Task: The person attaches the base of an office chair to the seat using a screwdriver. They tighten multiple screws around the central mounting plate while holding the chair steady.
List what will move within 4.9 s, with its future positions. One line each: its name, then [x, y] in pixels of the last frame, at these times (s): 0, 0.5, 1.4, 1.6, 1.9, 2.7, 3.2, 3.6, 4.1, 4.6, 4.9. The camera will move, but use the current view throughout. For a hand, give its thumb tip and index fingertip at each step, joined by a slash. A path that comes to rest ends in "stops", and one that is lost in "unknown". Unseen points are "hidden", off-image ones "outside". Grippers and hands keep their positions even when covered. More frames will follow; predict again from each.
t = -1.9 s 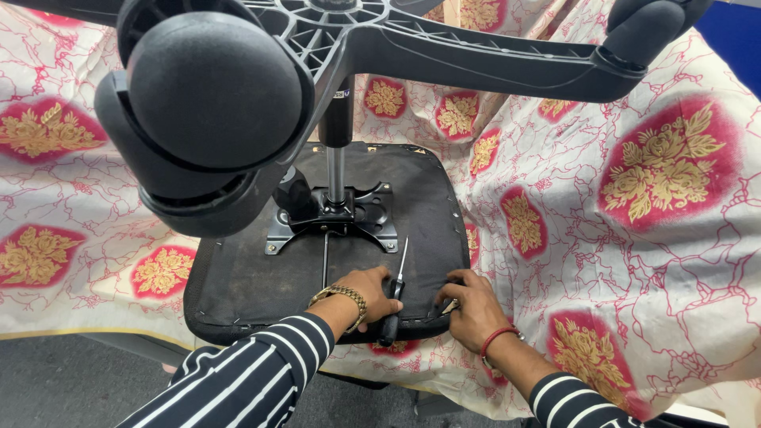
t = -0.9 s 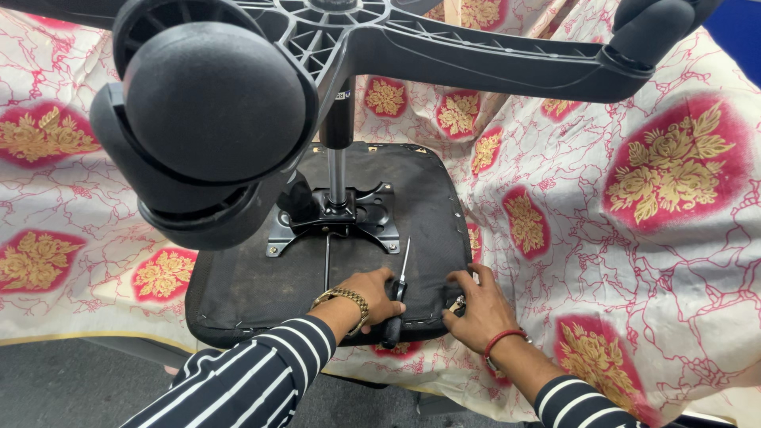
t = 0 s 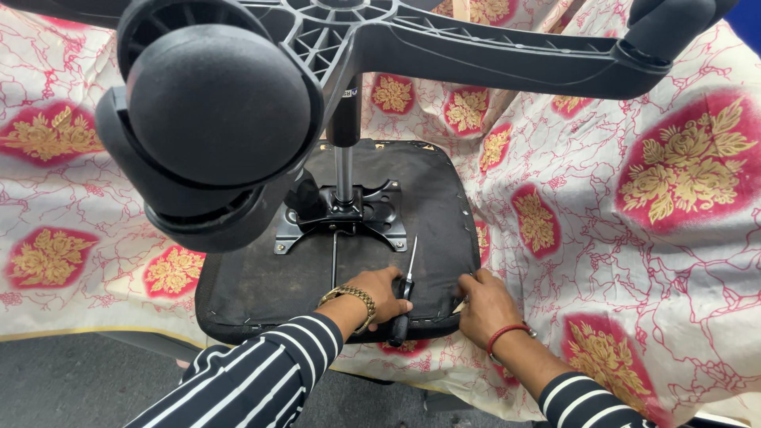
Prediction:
black-handled screwdriver: [405, 291] [405, 292] [396, 296] [399, 293] [399, 295] [423, 242] [436, 207] [428, 198] [417, 210] stops
left hand: [408, 308]/[397, 277] [409, 308]/[398, 277] [370, 275]/[367, 276] [255, 232]/[256, 243] [203, 175]/[200, 181] [305, 271]/[301, 252] [392, 295]/[398, 256] [401, 327]/[404, 274] stops
right hand: [466, 301]/[459, 291] [462, 296]/[467, 293] [389, 297]/[389, 269] [392, 281]/[405, 263] [384, 295]/[398, 268] [416, 248]/[427, 235] [439, 213]/[467, 190] [422, 196]/[445, 171] [413, 210]/[420, 181] stops

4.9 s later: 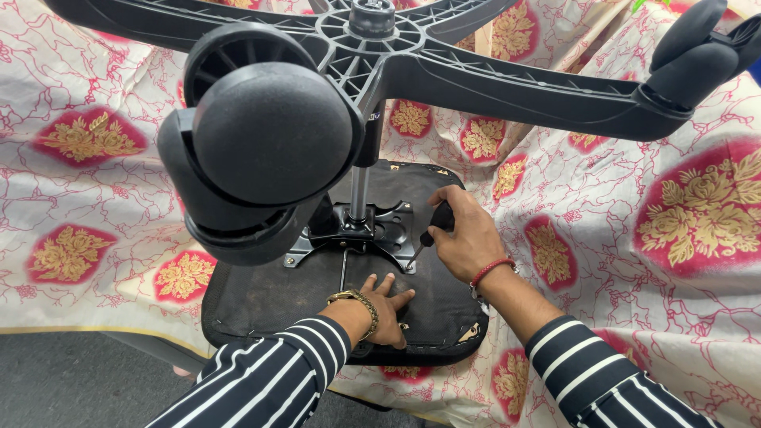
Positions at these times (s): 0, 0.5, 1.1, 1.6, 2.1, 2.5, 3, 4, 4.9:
black-handled screwdriver: [433, 232] [429, 232] [409, 227] [412, 226] [414, 227] [426, 224] [423, 227] stops
right hand: [431, 230]/[437, 201] [420, 217]/[440, 199] [403, 220]/[394, 203] [400, 202]/[400, 182] [408, 207]/[400, 194] [430, 205]/[426, 175] [429, 214]/[419, 191] [429, 215]/[417, 191] [423, 213]/[419, 182]

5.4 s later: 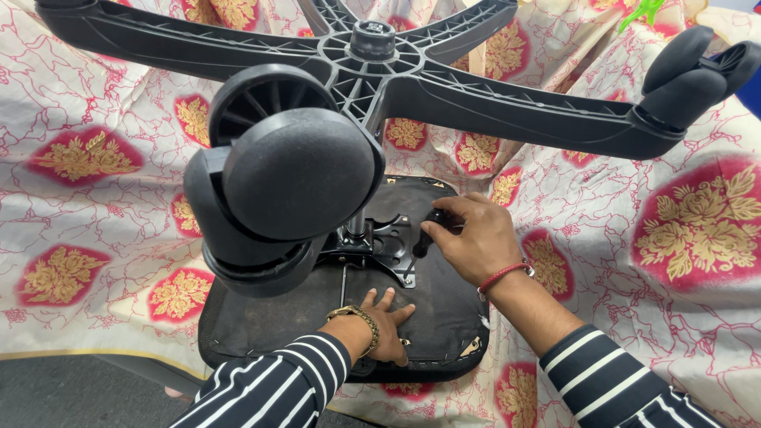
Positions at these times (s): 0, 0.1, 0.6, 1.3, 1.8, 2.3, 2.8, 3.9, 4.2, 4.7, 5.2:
right hand: [425, 227]/[436, 207] [426, 227]/[438, 208] [417, 228]/[429, 210] [428, 216]/[445, 200] [423, 224]/[441, 212] [424, 225]/[441, 209] [414, 224]/[423, 206] [420, 229]/[425, 204] [426, 226]/[424, 200] [429, 219]/[451, 209] [430, 217]/[453, 209]

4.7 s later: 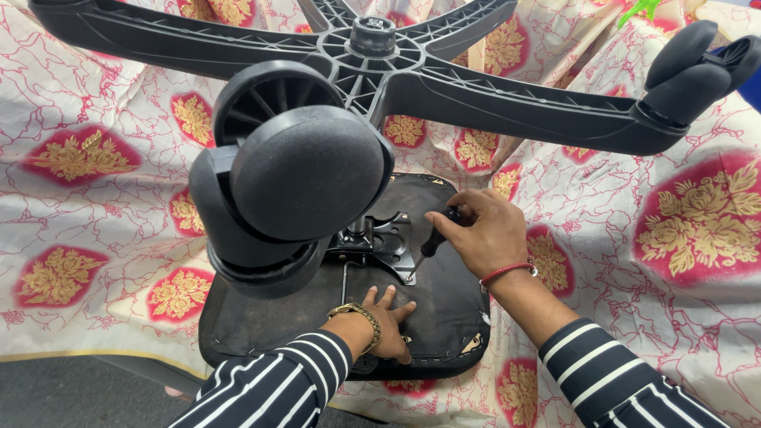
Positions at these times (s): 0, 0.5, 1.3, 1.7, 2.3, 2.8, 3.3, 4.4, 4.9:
right hand: [431, 218]/[453, 207] [432, 215]/[455, 208] [417, 231]/[440, 214] [417, 236]/[416, 211] [436, 222]/[436, 196] [421, 225]/[448, 210] [416, 230]/[413, 205] [419, 225]/[416, 201] [428, 228]/[433, 203]

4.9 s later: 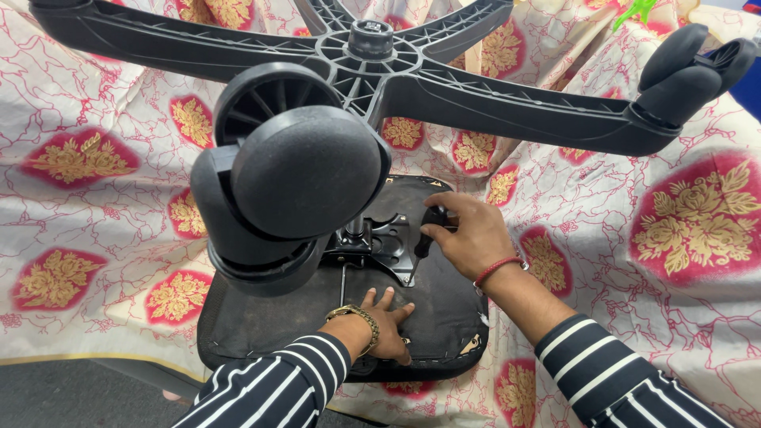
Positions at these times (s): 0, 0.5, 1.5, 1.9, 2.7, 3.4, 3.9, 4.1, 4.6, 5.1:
right hand: [425, 230]/[429, 205] [431, 232]/[430, 205] [424, 229]/[422, 199] [423, 228]/[422, 208] [426, 231]/[426, 205] [427, 230]/[447, 208] [422, 242]/[406, 215] [415, 229]/[413, 209] [423, 222]/[432, 201] [425, 219]/[419, 189]

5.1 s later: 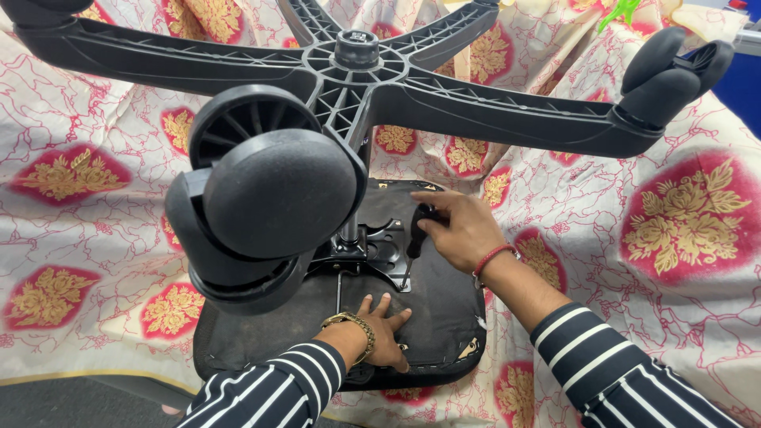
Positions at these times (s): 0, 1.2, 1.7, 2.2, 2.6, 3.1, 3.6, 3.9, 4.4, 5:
right hand: [417, 226]/[411, 196] [432, 246]/[431, 226] [431, 245]/[431, 225] [414, 237]/[409, 222] [400, 244]/[418, 219] [418, 235]/[436, 217] [419, 232]/[436, 212] [417, 235]/[433, 216] [414, 237]/[428, 214] [409, 233]/[413, 216]

